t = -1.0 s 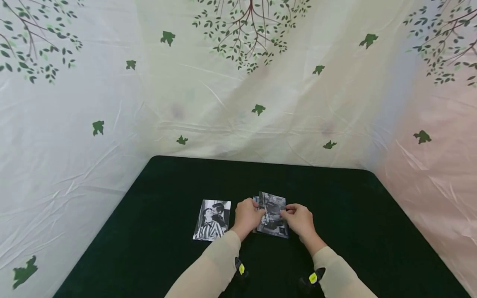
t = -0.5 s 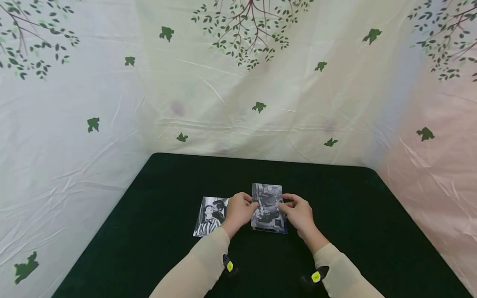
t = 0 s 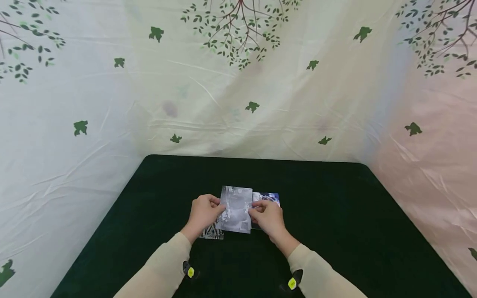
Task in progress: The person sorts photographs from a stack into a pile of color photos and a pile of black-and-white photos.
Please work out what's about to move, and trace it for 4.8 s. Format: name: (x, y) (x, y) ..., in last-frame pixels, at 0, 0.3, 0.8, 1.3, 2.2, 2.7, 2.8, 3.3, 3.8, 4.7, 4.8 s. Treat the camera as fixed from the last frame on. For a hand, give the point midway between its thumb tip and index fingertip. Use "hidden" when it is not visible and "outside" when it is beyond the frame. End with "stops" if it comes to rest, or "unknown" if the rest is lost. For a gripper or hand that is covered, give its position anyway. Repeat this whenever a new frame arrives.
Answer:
black-and-white group scene photo: (236, 209) (221, 213) (212, 218) (211, 218) (209, 215) stops
left hand: (223, 204) (209, 209) (200, 215) (199, 216) (198, 213) (197, 213) (198, 213) (199, 207) (245, 204) (254, 209) (254, 210)
right hand: (251, 207) (236, 211) (227, 215) (226, 214) (223, 212) (223, 213) (223, 213) (227, 210) (283, 202) (277, 210) (277, 210)

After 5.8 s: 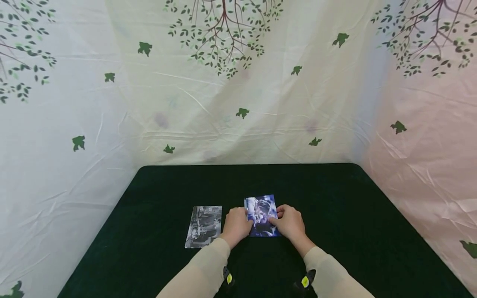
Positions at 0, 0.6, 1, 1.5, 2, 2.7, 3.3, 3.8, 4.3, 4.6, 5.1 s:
blue and purple photo: (262, 215) (266, 214) (279, 211) (308, 215) (313, 218) (309, 220) (309, 220) (308, 220) (310, 220) (315, 218) (315, 218)
color outdoor scene photo: hidden (240, 209) (240, 209) (240, 209) (240, 209) (240, 209) (240, 209) (240, 209) (240, 209) (240, 209) (256, 215)
left hand: (252, 218) (253, 213) (267, 208) (294, 213) (300, 217) (296, 219) (296, 220) (297, 220) (287, 210) (253, 207) (247, 217)
right hand: (274, 215) (280, 211) (297, 209) (325, 211) (328, 213) (322, 217) (322, 218) (323, 219) (317, 209) (284, 212) (273, 220)

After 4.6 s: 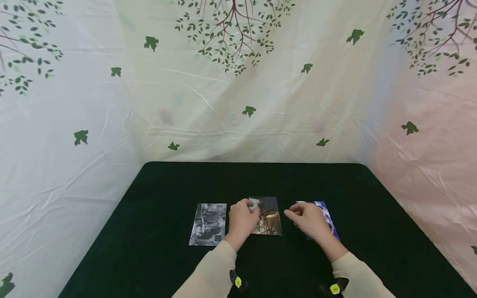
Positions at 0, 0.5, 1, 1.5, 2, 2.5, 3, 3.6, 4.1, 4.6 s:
color outdoor scene photo: (266, 216) (265, 217) (266, 216) (266, 216) (266, 215) (266, 215) (269, 213) (269, 208) (278, 208) (312, 214)
left hand: (258, 206) (252, 215) (254, 219) (255, 220) (254, 220) (255, 220) (255, 220) (254, 208) (262, 209) (296, 214)
right hand: (289, 211) (278, 219) (277, 221) (278, 219) (278, 218) (279, 217) (281, 215) (285, 206) (294, 204) (326, 210)

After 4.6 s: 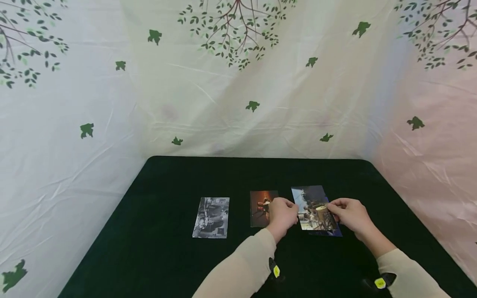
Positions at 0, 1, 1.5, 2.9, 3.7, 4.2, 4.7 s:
color outdoor scene photo: (313, 208) (318, 215) stops
left hand: (298, 208) (304, 219) (303, 217) (297, 204) (251, 202) (254, 209) (256, 212)
right hand: (328, 205) (333, 214) (333, 214) (334, 206) (278, 205) (278, 210) (277, 210)

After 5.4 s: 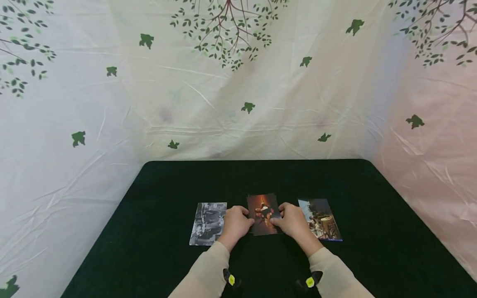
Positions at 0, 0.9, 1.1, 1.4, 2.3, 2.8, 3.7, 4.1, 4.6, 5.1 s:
dark orange photo of figures: (265, 214) (264, 213) (266, 210) (268, 205) (318, 213) (321, 217) stops
left hand: (253, 215) (252, 214) (252, 210) (253, 205) (302, 208) (308, 215) stops
right hand: (276, 214) (278, 205) (280, 203) (283, 200) (332, 208) (336, 213) (334, 215) stops

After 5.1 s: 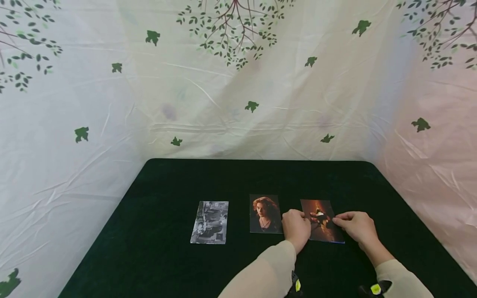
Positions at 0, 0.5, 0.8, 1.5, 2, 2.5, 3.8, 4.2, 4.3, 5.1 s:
left hand: (307, 215) (310, 218) (306, 212) (249, 208) (251, 210) (254, 214) (251, 211) stops
right hand: (335, 219) (336, 218) (340, 216) (299, 211) (283, 213) (279, 216) (274, 211) (274, 210) stops

